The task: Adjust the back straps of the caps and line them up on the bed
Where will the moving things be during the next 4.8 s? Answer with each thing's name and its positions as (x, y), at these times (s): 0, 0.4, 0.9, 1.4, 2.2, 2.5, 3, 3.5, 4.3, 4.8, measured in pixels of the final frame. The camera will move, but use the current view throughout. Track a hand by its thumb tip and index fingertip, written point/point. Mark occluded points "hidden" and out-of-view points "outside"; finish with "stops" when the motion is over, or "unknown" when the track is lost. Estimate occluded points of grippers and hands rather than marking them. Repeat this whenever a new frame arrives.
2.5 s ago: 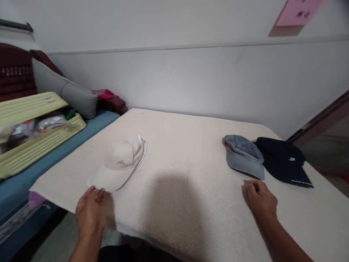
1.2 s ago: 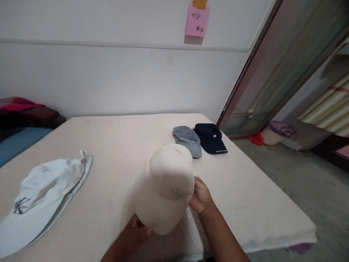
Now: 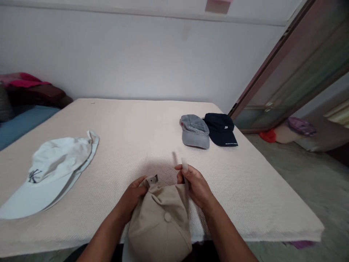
beige baseball cap: (160, 221) (160, 224) (159, 225) (160, 227) (161, 229) (161, 229) (160, 230) (159, 230) (159, 234) (158, 234)
left hand: (153, 190)/(155, 181) (155, 183)/(155, 184) (155, 186)/(155, 187) (158, 187)/(156, 187) (159, 189)/(158, 189) (160, 190)/(159, 188) (161, 192)/(160, 192) (158, 190)/(158, 190) (162, 199)/(160, 196) (160, 193)/(160, 191)
right hand: (184, 167)/(178, 168) (185, 166)/(182, 169) (169, 185)/(170, 189) (170, 185)/(173, 192) (168, 185)/(171, 192) (168, 187)/(170, 193) (165, 189)/(168, 194) (170, 186)/(167, 186) (165, 196)/(163, 190) (170, 192)/(169, 194)

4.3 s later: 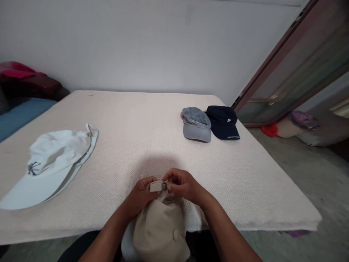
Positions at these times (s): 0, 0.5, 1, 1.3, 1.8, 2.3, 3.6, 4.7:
left hand: (163, 191)/(161, 188) (160, 185)/(161, 183) (161, 189)/(166, 187) (159, 190)/(167, 190) (162, 194)/(164, 188) (163, 194)/(165, 189) (159, 187)/(162, 186) (153, 181)/(154, 186)
right hand: (165, 188)/(164, 182) (170, 184)/(170, 186) (170, 182)/(167, 179) (170, 181)/(167, 178) (167, 182)/(168, 179) (162, 184)/(163, 182) (161, 184)/(162, 183) (162, 181)/(161, 182)

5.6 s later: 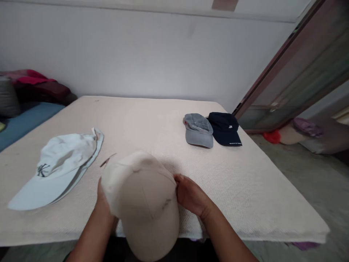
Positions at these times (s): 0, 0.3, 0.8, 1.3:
beige baseball cap: (144, 202) (140, 188) (166, 128) (171, 130)
right hand: (177, 177)/(169, 178) (173, 188)/(165, 178) (182, 141)/(183, 137) (184, 135)/(187, 134)

